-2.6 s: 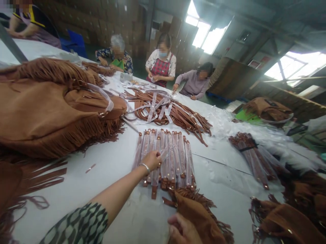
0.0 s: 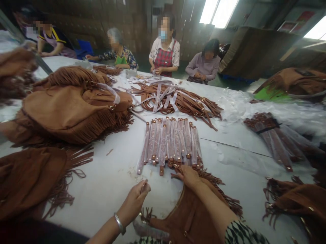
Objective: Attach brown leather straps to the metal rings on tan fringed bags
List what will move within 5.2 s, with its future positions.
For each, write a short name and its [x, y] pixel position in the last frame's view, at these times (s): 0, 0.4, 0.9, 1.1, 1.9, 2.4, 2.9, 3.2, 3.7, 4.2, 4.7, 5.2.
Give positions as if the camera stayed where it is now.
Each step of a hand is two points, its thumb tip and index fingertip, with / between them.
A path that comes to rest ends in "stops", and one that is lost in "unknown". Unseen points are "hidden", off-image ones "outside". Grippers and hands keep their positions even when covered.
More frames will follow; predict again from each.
tan fringed bag: hidden [206, 223] [202, 222] [207, 225] outside [220, 238] [220, 238] [223, 239] [225, 243] [225, 239] outside outside
plastic-wrapped brown leather strap: [139, 220] [158, 216] outside outside outside outside outside outside outside outside outside outside
left hand: [150, 185]/[150, 192] [177, 180]/[175, 191] [175, 219]/[165, 226] outside/[148, 242] [120, 240]/outside [125, 243]/outside [131, 240]/[131, 243] [131, 240]/outside [129, 243]/outside [133, 241]/outside outside outside

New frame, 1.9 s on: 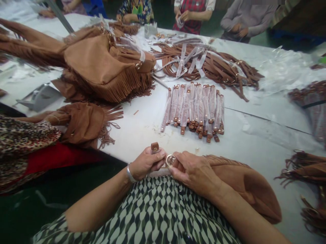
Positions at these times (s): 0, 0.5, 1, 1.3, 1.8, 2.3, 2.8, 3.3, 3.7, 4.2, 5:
tan fringed bag: [237, 184] [234, 180] [234, 180] [237, 181] [238, 184] [239, 182] [237, 188] [239, 195] [239, 192] [237, 185] [235, 187]
plastic-wrapped brown leather strap: [154, 166] [158, 166] [161, 163] [162, 161] [161, 162] [160, 159] [163, 161] [166, 160] [168, 155] [165, 162] [165, 167]
left hand: [167, 152]/[165, 161] [170, 154]/[169, 161] [174, 153]/[172, 157] [176, 151]/[168, 159] [174, 153]/[173, 161] [176, 153]/[171, 161] [178, 162]/[169, 166] [179, 159]/[171, 167] [183, 159]/[172, 164] [169, 160]/[167, 164] [168, 167]/[168, 169]
right hand: [173, 167]/[176, 163] [174, 168]/[174, 164] [177, 160]/[179, 154] [177, 164]/[176, 154] [178, 166]/[177, 162] [178, 168]/[176, 164] [176, 175]/[171, 161] [178, 172]/[178, 160] [176, 169]/[178, 167] [177, 174]/[180, 173] [173, 180]/[179, 178]

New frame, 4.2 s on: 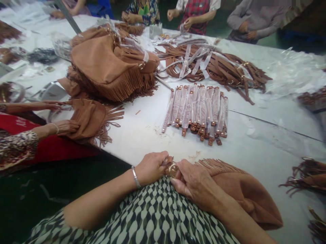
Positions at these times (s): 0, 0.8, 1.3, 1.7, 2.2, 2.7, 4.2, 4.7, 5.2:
tan fringed bag: [239, 191] [234, 193] [232, 190] [233, 191] [233, 191] [232, 188] [232, 189] [237, 193] [241, 194]
plastic-wrapped brown leather strap: [165, 163] [165, 169] [166, 172] [167, 172] [168, 172] [168, 174] [165, 177] [170, 171] [176, 168]
left hand: [169, 162]/[167, 166] [167, 169]/[167, 172] [169, 172]/[168, 175] [172, 169]/[169, 174] [174, 168]/[172, 173] [178, 173]/[173, 179] [171, 189]/[165, 180] [178, 181]/[169, 170] [184, 176]/[174, 168]
right hand: [176, 177]/[180, 177] [172, 183]/[178, 182] [172, 185]/[179, 186] [171, 186]/[179, 186] [173, 184]/[181, 187] [172, 184]/[183, 189] [176, 184]/[178, 186] [180, 168]/[183, 179] [187, 165]/[188, 176]

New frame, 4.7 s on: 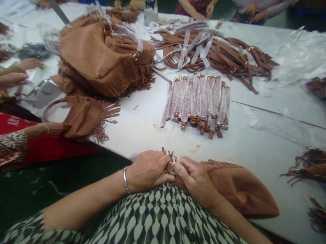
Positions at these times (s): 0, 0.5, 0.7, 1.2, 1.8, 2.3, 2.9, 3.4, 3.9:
tan fringed bag: [237, 188] [241, 190] [234, 185] [234, 182] [233, 182] [228, 177] [220, 174] [207, 163] [205, 168]
plastic-wrapped brown leather strap: [167, 167] [174, 164] [169, 167] [173, 163] [174, 157] [182, 144] [188, 139] [187, 128] [173, 132]
left hand: [175, 177]/[167, 166] [181, 172]/[172, 164] [173, 177]/[167, 169] [178, 177]/[169, 163] [182, 163]/[178, 154] [167, 154]/[166, 150] [171, 144]/[169, 144] [186, 135]/[184, 121] [137, 127]/[155, 139]
right hand: [177, 164]/[181, 175] [184, 160]/[186, 172] [177, 164]/[180, 175] [181, 161]/[183, 175] [188, 151]/[190, 163] [214, 133]/[212, 142] [211, 127]/[212, 136] [193, 129]/[191, 128] [196, 128]/[195, 128]

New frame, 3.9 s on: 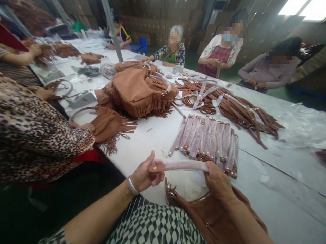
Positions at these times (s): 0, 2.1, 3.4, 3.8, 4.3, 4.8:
tan fringed bag: [211, 218] [199, 206] [185, 199] [181, 196] [181, 195] [179, 193]
plastic-wrapped brown leather strap: [184, 165] hidden outside outside outside outside
left hand: [156, 152]/[167, 168] [262, 242]/[234, 226] [223, 236]/[216, 218] [226, 237]/[211, 215] [218, 222]/[213, 212] [215, 218]/[209, 210]

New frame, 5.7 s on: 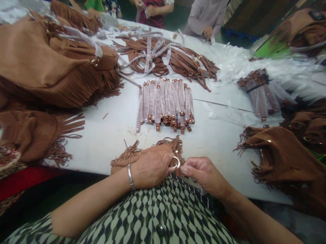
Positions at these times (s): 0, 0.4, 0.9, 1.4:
plastic-wrapped brown leather strap: [199, 186] [199, 183] [200, 186] [195, 181]
left hand: [175, 168]/[172, 163] [172, 167]/[171, 164] [175, 171]/[168, 168] [175, 184]/[171, 179]
right hand: [181, 167]/[186, 175] [183, 159]/[185, 168] [178, 171]/[186, 178] [182, 177]/[183, 176]

